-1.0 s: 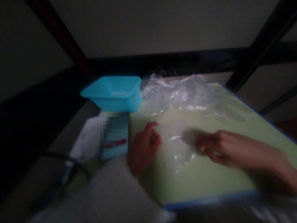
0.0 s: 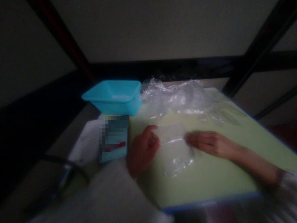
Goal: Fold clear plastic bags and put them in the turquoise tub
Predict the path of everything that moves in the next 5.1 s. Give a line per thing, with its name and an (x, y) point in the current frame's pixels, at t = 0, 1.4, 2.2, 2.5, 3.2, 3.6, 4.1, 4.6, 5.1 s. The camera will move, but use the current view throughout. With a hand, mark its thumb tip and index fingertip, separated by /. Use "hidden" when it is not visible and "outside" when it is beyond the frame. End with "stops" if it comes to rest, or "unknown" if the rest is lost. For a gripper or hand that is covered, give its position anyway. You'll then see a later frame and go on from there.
clear plastic bag: (174, 149) (170, 132) (170, 132) (169, 133) (168, 133) (168, 133) (174, 134) (171, 132) (170, 133)
left hand: (158, 140)/(159, 129) (151, 136)/(153, 128) (152, 137)/(153, 125) (153, 137)/(153, 125) (151, 137)/(153, 127) (149, 140)/(153, 130) (180, 140)/(174, 124) (179, 145)/(167, 128) (171, 145)/(162, 128)
right hand: (198, 147)/(187, 145) (185, 129)/(187, 130) (186, 127)/(183, 119) (180, 130)/(174, 119) (174, 137)/(170, 122) (174, 137)/(170, 122) (174, 138)/(169, 124) (174, 137)/(171, 123) (175, 137)/(172, 123)

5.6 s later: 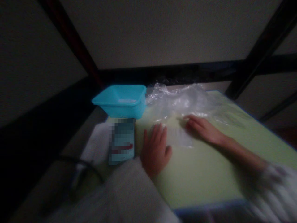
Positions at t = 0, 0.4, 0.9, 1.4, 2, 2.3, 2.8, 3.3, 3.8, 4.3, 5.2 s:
clear plastic bag: (177, 136) (179, 143) (175, 137) (174, 136) (174, 135) (175, 135) (180, 142) (178, 141) (174, 136) stops
left hand: (167, 146)/(167, 129) (167, 145)/(171, 131) (187, 176)/(192, 153) (186, 178)/(191, 152) (190, 182)/(192, 153) (191, 181)/(192, 152) (178, 153)/(176, 135) (176, 150)/(171, 130) (195, 185)/(194, 151) stops
right hand: (189, 121)/(183, 122) (187, 131)/(187, 137) (192, 142)/(195, 142) (195, 143)/(197, 144) (193, 145)/(198, 144) (193, 146)/(198, 144) (194, 147)/(199, 145) (194, 147)/(198, 145) (193, 146)/(197, 144) (188, 136)/(190, 137) (175, 128)/(176, 125)

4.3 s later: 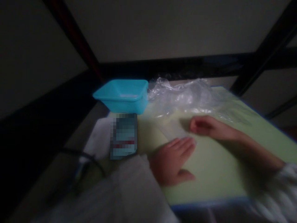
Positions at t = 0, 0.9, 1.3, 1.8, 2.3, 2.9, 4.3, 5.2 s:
clear plastic bag: (176, 133) (176, 133) (175, 132) (176, 133) (183, 139) (181, 138) (182, 139) (179, 137)
left hand: (198, 182)/(197, 148) (198, 182)/(197, 148) (197, 183)/(196, 147) (198, 182)/(198, 149) (189, 163)/(189, 136) (165, 138)/(169, 131) (178, 154)/(180, 143) (176, 156)/(168, 151)
right hand: (191, 132)/(193, 134) (177, 124)/(179, 121) (180, 121)/(180, 119) (180, 122)/(181, 122) (188, 127)/(187, 128) (198, 138)/(200, 139) (197, 146)/(200, 145) (194, 151)/(202, 149)

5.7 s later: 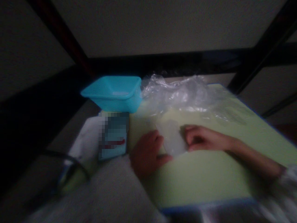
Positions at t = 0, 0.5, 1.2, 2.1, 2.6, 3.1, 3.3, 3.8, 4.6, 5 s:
clear plastic bag: (173, 138) (173, 138) (173, 138) (174, 138) (175, 138) (177, 136) (177, 137) (178, 132) (178, 133) (176, 134)
left hand: (171, 159)/(160, 152) (170, 160)/(159, 152) (172, 162)/(160, 152) (172, 160)/(160, 152) (176, 171)/(172, 144) (168, 149)/(173, 144) (168, 149)/(173, 144) (167, 144)/(172, 142) (167, 137)/(164, 122) (166, 136)/(164, 121)
right hand: (187, 152)/(194, 149) (187, 149)/(194, 149) (195, 155)/(194, 157) (191, 153)/(194, 157) (192, 150)/(188, 155) (192, 153)/(185, 148) (191, 156)/(182, 145) (190, 144)/(187, 144) (191, 126)/(191, 121) (179, 154)/(173, 129)

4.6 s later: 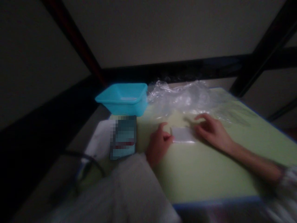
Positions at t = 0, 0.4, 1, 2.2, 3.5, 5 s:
left hand: (172, 138)/(169, 124) (171, 137)/(169, 123) (172, 136)/(174, 128) (178, 151)/(181, 136) (182, 155)/(183, 137) (179, 154)/(176, 135)
right hand: (195, 127)/(195, 123) (185, 154)/(178, 130) (186, 152)/(181, 124) (188, 162)/(181, 131) (189, 161)/(181, 132) (193, 145)/(189, 144)

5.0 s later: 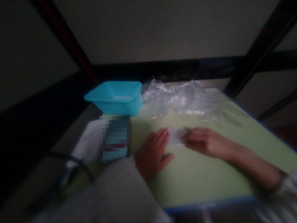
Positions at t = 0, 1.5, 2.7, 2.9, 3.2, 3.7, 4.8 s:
clear plastic bag: (177, 136) (178, 138) (178, 142) (178, 142) stops
left hand: (173, 155)/(171, 135) (168, 142)/(168, 147) (171, 145)/(168, 150) (171, 145)/(168, 150) (170, 142)/(168, 148) stops
right hand: (188, 146)/(183, 145) (189, 136)/(192, 138) (182, 142)/(174, 131) (181, 142)/(174, 127) (186, 129)/(176, 122) (185, 132)/(176, 122) (180, 139)/(174, 129)

